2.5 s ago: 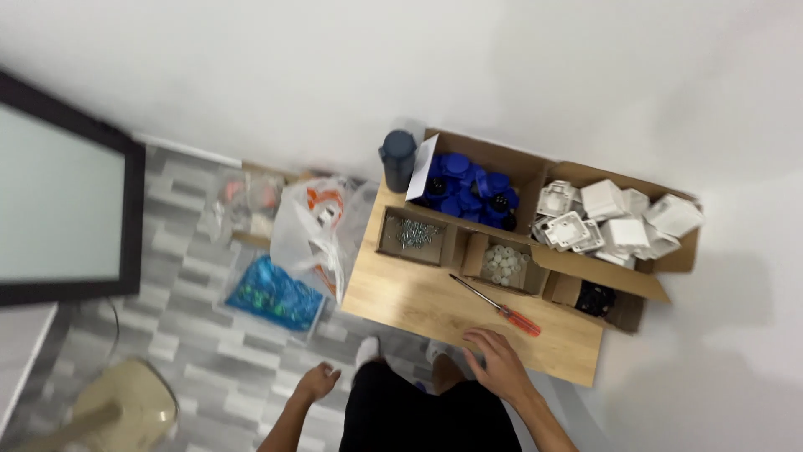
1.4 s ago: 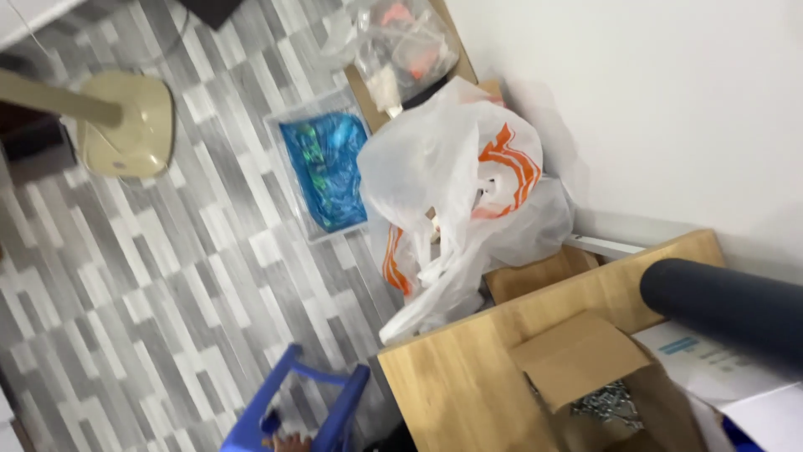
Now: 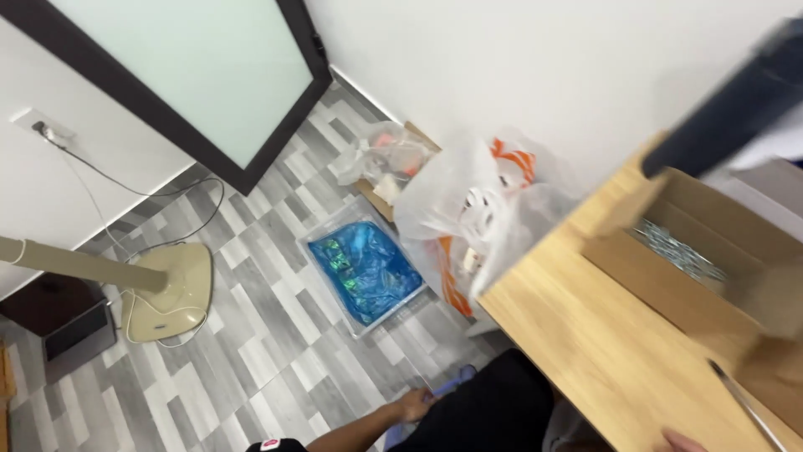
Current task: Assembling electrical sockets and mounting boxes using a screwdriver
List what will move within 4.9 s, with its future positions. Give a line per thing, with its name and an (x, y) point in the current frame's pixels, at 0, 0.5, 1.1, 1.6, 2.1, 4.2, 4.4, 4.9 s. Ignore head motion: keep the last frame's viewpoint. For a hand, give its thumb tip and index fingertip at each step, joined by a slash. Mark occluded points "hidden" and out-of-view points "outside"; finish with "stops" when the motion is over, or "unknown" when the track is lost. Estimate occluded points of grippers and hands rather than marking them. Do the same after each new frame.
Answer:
white basket with blue plastic bag: (363, 269) (365, 255) (391, 301) (466, 338) stops
blue socket with flip lid: hidden hidden hidden hidden outside (681, 406) (694, 404) (709, 407)
left hand: (441, 392)/(433, 398) (404, 319)/(395, 317) (432, 335)/(431, 330) (500, 244)/(513, 232) outside (704, 424)/(714, 405) (722, 436)/(727, 407) (705, 437)/(753, 407)

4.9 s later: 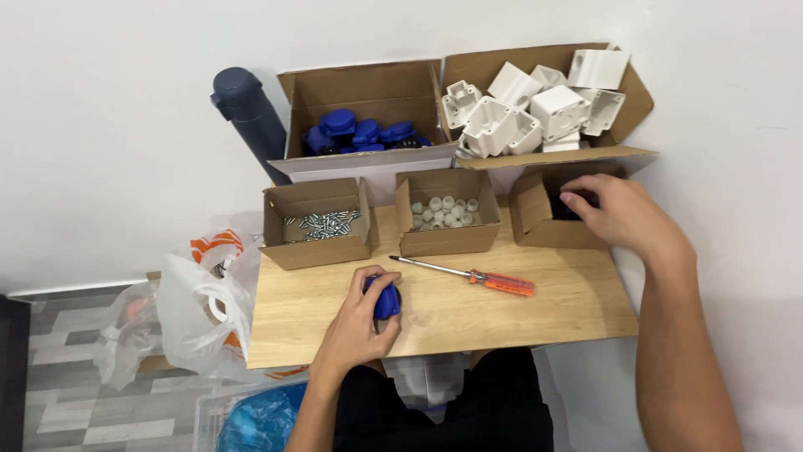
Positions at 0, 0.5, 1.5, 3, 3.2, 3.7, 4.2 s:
blue socket with flip lid: (384, 299) (393, 298) (407, 312) (401, 308) stops
black rubber gasket: hidden hidden (428, 291) (404, 300) stops
left hand: (395, 315)/(398, 278) (407, 316)/(397, 275) (412, 339)/(399, 282) (408, 331)/(404, 306) (405, 326)/(403, 317) (398, 322)/(397, 325) (404, 327)/(399, 327)
right hand: (569, 198)/(563, 194) (577, 210)/(583, 196) (446, 293)/(443, 283) (416, 319)/(413, 313) (417, 319)/(415, 315) stops

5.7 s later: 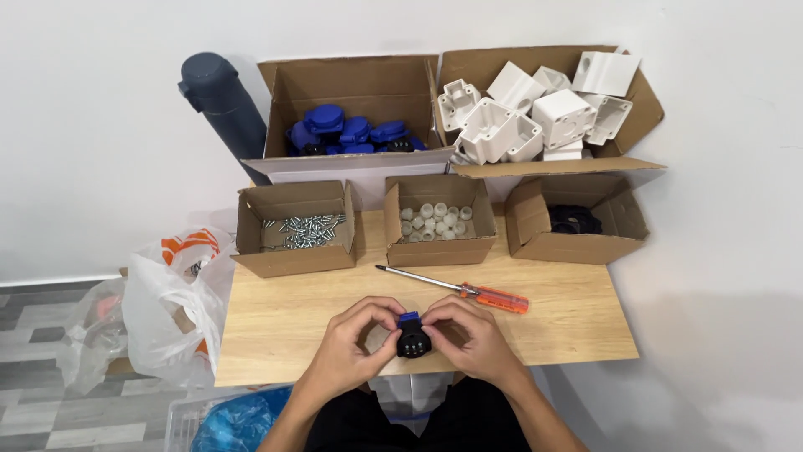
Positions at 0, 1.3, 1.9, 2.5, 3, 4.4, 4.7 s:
blue socket with flip lid: (412, 336) (399, 326) (380, 329) (344, 323) (366, 323) (419, 317) (419, 318)
black rubber gasket: (413, 340) (401, 328) (383, 328) (348, 321) (372, 321) hidden hidden
white mounting box: (487, 131) (487, 131) (514, 136) (418, 328) (415, 318) (419, 327) (417, 328)
left hand: (400, 333)/(395, 330) (412, 349)/(406, 297) (402, 344)/(372, 309) (369, 352)/(343, 294) (385, 359)/(364, 292) (430, 343)/(428, 299) (425, 337)/(427, 301)
right hand: (424, 328)/(422, 323) (465, 243)/(472, 222) (495, 163)/(518, 165) (403, 355)/(422, 305) (405, 343)/(415, 296) (414, 349)/(422, 287) (412, 350)/(422, 287)

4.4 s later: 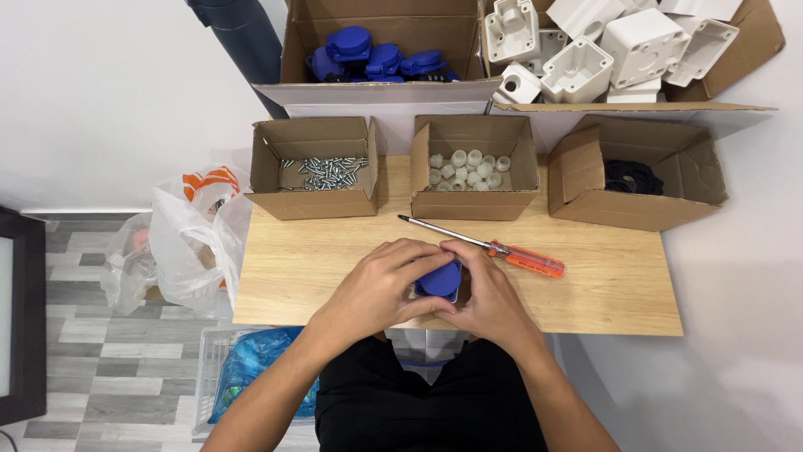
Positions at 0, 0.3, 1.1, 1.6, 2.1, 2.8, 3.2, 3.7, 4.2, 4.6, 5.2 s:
blue socket with flip lid: (439, 279) (439, 280) (438, 281) (436, 274) (438, 273) (438, 273) (438, 274) (449, 269) (452, 275) (455, 273) (453, 280)
white mounting box: (438, 289) (437, 290) (438, 291) (439, 283) (439, 281) (438, 282) (437, 280) (434, 272) (437, 279) (444, 274) (443, 279)
translucent white threaded plug: hidden hidden hidden hidden hidden hidden (406, 208) (377, 268) (404, 273) (413, 273) (413, 277)
left hand: (449, 307)/(451, 260) (445, 301)/(450, 263) (447, 314)/(450, 265) (486, 193)/(495, 183) (476, 152)/(483, 162) (468, 162)/(479, 165) (422, 226)/(434, 201) (390, 275)/(396, 251) (416, 281)/(409, 261) (422, 284)/(417, 259) (421, 280)/(417, 264)
right hand: (431, 311)/(445, 246) (429, 311)/(445, 246) (422, 320)/(438, 248) (421, 300)/(435, 246) (423, 298)/(428, 248) (426, 297)/(430, 249) (425, 297)/(431, 249) (427, 298)/(441, 243) (428, 302)/(447, 244) (431, 302)/(448, 247) (429, 301)/(442, 253)

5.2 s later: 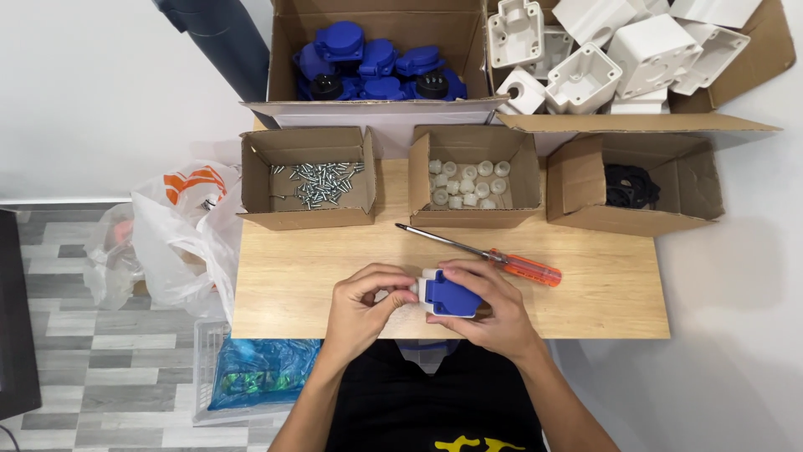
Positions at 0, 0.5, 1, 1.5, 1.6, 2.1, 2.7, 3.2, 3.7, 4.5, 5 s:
blue socket with flip lid: (453, 295) (457, 294) (458, 292) (451, 292) (451, 292) (447, 292) (451, 291) (443, 296) (439, 294) stops
left hand: (420, 293)/(417, 278) (424, 303)/(419, 282) (417, 291)/(424, 288) (416, 292)/(422, 287) (411, 290)/(419, 289) (414, 295)/(420, 293) (414, 295)/(419, 285) (398, 292)/(410, 288) (484, 186)/(489, 182) (326, 197)/(325, 178) (314, 187)/(340, 189)
right hand: (429, 314)/(442, 269) (430, 317)/(447, 268) (430, 315)/(449, 266) (428, 315)/(442, 268) (428, 315)/(440, 268) (427, 317)/(439, 268) (429, 318)/(442, 267) (424, 328)/(433, 273) (423, 323)/(432, 264) (503, 277)/(516, 250) (497, 280)/(506, 257)

